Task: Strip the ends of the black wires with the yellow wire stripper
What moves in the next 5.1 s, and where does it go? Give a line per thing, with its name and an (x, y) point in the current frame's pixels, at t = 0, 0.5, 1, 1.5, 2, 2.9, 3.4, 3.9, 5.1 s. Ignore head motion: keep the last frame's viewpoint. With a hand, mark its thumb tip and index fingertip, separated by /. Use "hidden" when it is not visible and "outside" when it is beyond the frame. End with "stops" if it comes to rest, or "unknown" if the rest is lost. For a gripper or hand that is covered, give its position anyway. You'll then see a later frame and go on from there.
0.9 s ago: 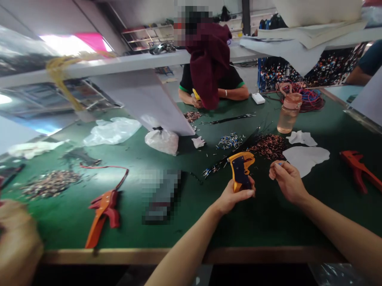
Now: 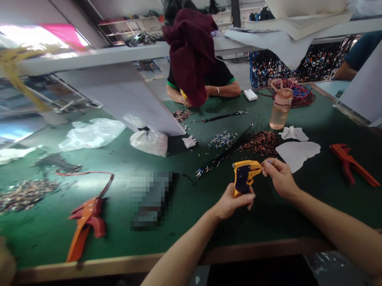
yellow and navy wire stripper: (243, 176) (228, 167) (226, 166) (229, 167) (238, 173) (228, 166) (220, 163) (223, 164) (241, 173)
thin black wire with blue and white tips: (266, 164) (268, 163) (262, 169) (254, 174) (257, 196) (251, 184) (248, 180) (253, 176) (252, 178)
left hand: (257, 197)/(252, 198) (243, 188)/(247, 181) (240, 187)/(248, 171) (242, 189)/(249, 175) (245, 200)/(254, 192) (240, 186)/(247, 178) (233, 181)/(243, 172) (236, 182)/(245, 169) (252, 198)/(255, 194)
right hand: (263, 162)/(263, 170) (264, 161)/(264, 168) (256, 169)/(259, 176) (254, 172)/(253, 178) (251, 178)/(254, 183) (265, 156)/(267, 157) (251, 182)/(247, 181) (253, 176)/(250, 178) (254, 178)/(250, 180)

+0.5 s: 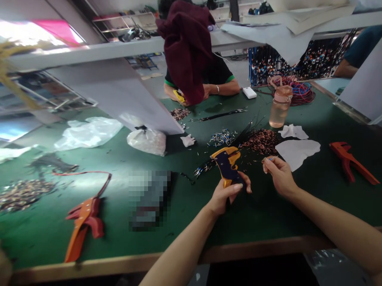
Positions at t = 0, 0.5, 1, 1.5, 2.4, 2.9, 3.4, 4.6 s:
yellow and navy wire stripper: (227, 166) (225, 165) (228, 166) (237, 171) (227, 165) (219, 162) (222, 163) (240, 172)
thin black wire with blue and white tips: (267, 161) (262, 168) (253, 173) (256, 195) (251, 183) (247, 179) (253, 174) (251, 176)
left hand: (242, 187)/(246, 180) (240, 186)/(247, 170) (241, 188)/(249, 174) (244, 199)/(254, 190) (239, 185)/(247, 176) (232, 180)/(243, 171) (235, 181)/(244, 168) (252, 197)/(255, 193)
right hand: (264, 160)/(264, 167) (256, 168)/(258, 175) (254, 171)/(253, 176) (251, 177)/(253, 182) (264, 154)/(266, 156) (250, 181)/(247, 179) (252, 175)/(249, 177) (254, 177)/(249, 179)

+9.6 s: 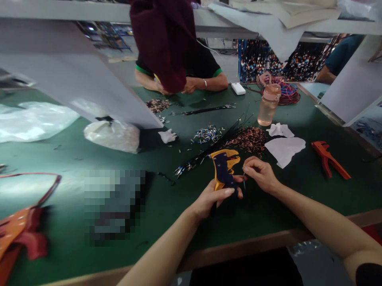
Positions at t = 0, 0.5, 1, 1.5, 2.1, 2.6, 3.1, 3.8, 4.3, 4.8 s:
yellow and navy wire stripper: (223, 168) (223, 167) (223, 168) (214, 163) (214, 162) (217, 165) (226, 169) (226, 169) (226, 172) (229, 171)
thin black wire with blue and white tips: (244, 178) (241, 174) (239, 177) (236, 173) (240, 170) (245, 165) (241, 173) stops
left hand: (233, 191)/(241, 181) (233, 190)/(240, 179) (233, 192)/(240, 183) (226, 184)/(237, 169) (222, 182)/(238, 169) (230, 189)/(239, 171) (237, 197)/(244, 180) (239, 194)/(239, 189) (242, 190)/(237, 190) (243, 192)/(239, 187)
right hand: (242, 169)/(244, 175) (241, 170)/(242, 173) (245, 164)/(247, 170) (246, 161)/(247, 156) (243, 173)/(240, 173) (248, 166)/(245, 168) (245, 174)/(240, 174) (242, 175)/(237, 179) (242, 176)/(238, 181) (243, 173)/(240, 179)

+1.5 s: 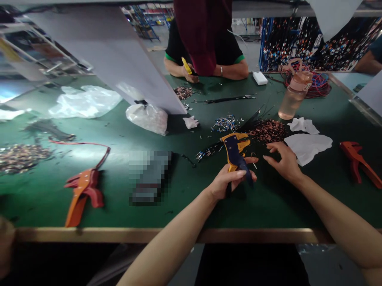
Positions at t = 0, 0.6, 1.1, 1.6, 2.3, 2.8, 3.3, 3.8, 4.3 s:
yellow and navy wire stripper: (234, 152) (233, 151) (237, 154) (245, 159) stops
thin black wire with blue and white tips: (254, 164) (257, 162) (264, 157) (259, 165) (257, 167) (257, 168) (258, 166) (259, 165) (257, 167)
left hand: (245, 173)/(255, 161) (242, 171)/(256, 160) (249, 179)/(257, 163) (255, 187)/(262, 173) (258, 184)/(256, 180) (261, 181)/(254, 181) (261, 183)/(256, 178) (259, 186)/(258, 172) (262, 185)/(256, 180)
right hand: (264, 154)/(266, 149) (261, 165)/(258, 165) (266, 159)/(263, 161) (264, 166)/(259, 166) (261, 167)/(255, 170) (261, 167)/(257, 172) (262, 165)/(259, 171) (264, 165)/(260, 167) (260, 166)/(258, 171)

